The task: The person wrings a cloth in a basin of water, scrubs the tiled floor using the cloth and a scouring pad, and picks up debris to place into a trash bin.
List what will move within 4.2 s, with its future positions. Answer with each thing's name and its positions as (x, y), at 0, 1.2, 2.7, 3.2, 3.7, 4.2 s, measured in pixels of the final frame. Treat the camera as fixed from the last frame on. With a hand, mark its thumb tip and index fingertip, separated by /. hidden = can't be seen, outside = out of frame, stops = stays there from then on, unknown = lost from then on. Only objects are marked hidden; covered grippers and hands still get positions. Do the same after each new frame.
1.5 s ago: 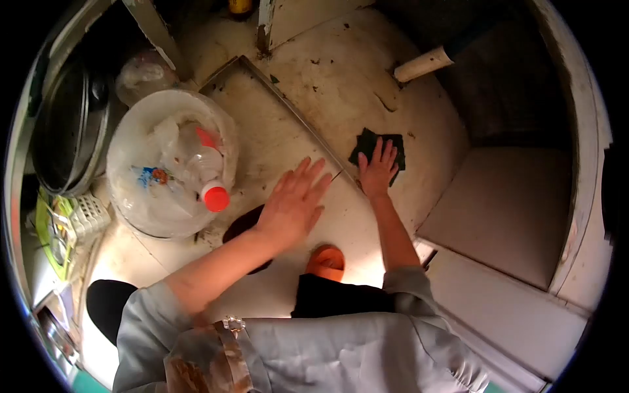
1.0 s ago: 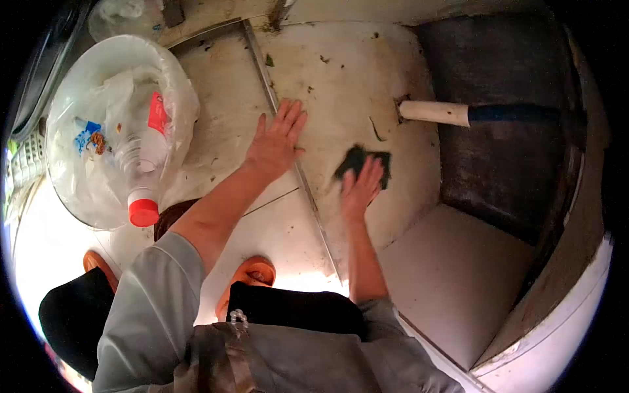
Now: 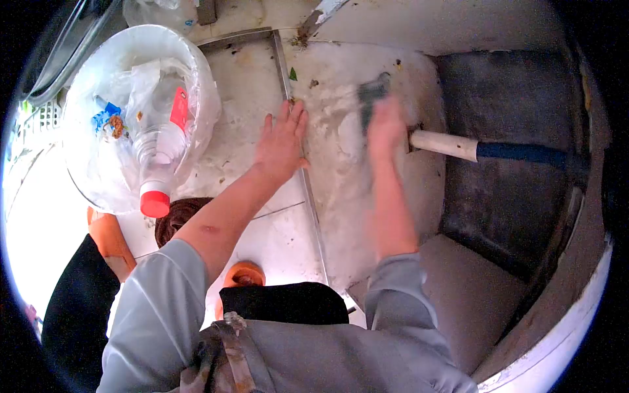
dark green scouring pad: (374, 97) (358, 60) (334, 120) (375, 178) (352, 227) (350, 259)
left hand: (304, 164)/(302, 112) (305, 166)/(303, 115) (238, 210)/(246, 188) (245, 196)/(260, 180) (275, 207)/(290, 202) (279, 204)/(295, 200)
right hand: (377, 105)/(386, 98) (347, 64)/(363, 50) (332, 137)/(336, 111) (369, 190)/(381, 173) (343, 243)/(356, 225) (338, 277)/(356, 260)

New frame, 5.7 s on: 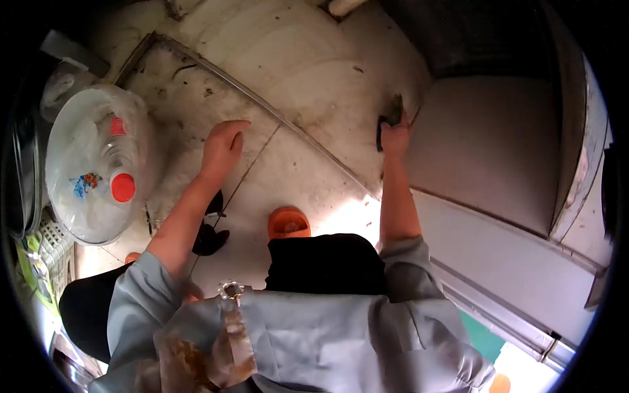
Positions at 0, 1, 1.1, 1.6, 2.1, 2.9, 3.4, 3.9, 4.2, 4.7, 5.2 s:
dark green scouring pad: (390, 120) (345, 65) (347, 60) (393, 19) (360, 53) (384, 32) (419, 68) (419, 84) (382, 73) (382, 55) (255, 112)
left hand: (238, 133)/(246, 123) (245, 76)/(227, 50) (242, 67)/(228, 44) (251, 54)/(238, 34) unknown
right hand: (385, 119)/(404, 106) (335, 81)/(346, 61) (337, 73)/(349, 54) (395, 18)/(395, 12) (365, 56)/(360, 46) (386, 42)/(387, 34) (419, 78)/(422, 74) (423, 99)/(426, 95) (388, 81)/(392, 68) (382, 66)/(384, 53) (263, 114)/(251, 101)

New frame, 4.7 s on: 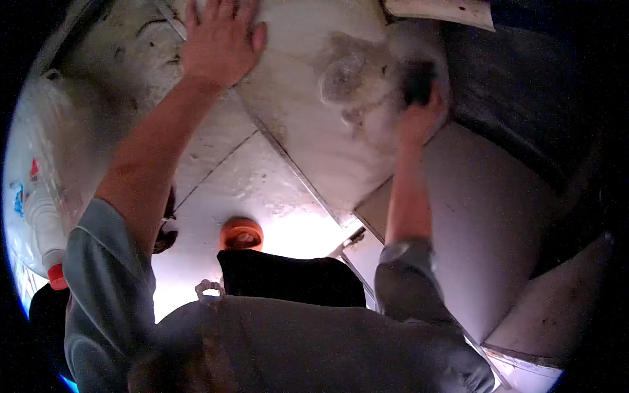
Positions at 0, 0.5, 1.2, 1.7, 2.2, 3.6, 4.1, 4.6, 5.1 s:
dark green scouring pad: (418, 83) (231, 123) (342, 144) (354, 157) (385, 190) (453, 153) (378, 183) (341, 210) (328, 173)
left hand: (261, 25)/outside (240, 57)/(246, 31) (178, 137)/(179, 110) (192, 159)/(196, 130) (209, 153)/(219, 130) (166, 172)/(173, 151) (219, 168)/(228, 144) (196, 158)/(209, 139) (189, 151)/(198, 132)
right hand: (410, 96)/(421, 81) (243, 126)/(229, 108) (340, 169)/(347, 147) (355, 174)/(366, 157) (390, 214)/(397, 192) (453, 155)/(460, 151) (371, 181)/(383, 174) (336, 208)/(346, 209) (314, 182)/(334, 178)

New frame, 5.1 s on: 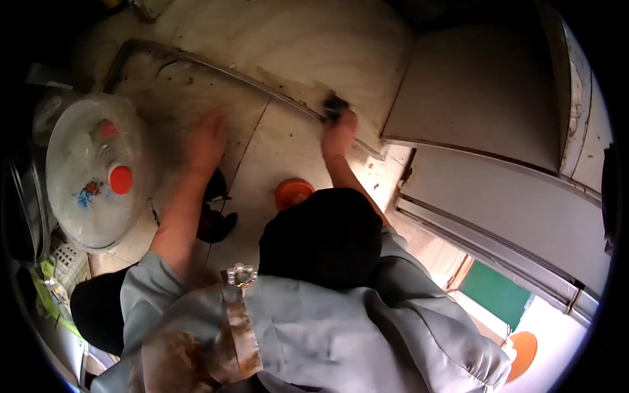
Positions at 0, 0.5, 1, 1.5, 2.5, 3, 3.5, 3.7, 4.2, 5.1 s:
dark green scouring pad: (334, 107) (253, 81) (278, 32) (270, 5) outside (191, 3) outside outside outside outside
left hand: (220, 123)/(222, 109) (191, 119)/(191, 109) (192, 104)/(183, 93) (198, 50)/(167, 60) (198, 51)/(166, 62) (197, 50)/(164, 63) (199, 49)/(166, 64) stops
right hand: (329, 121)/(341, 108) (268, 92)/(260, 75) (286, 46)/(278, 27) (282, 16)/(271, 1) outside (212, 3)/outside outside outside outside outside

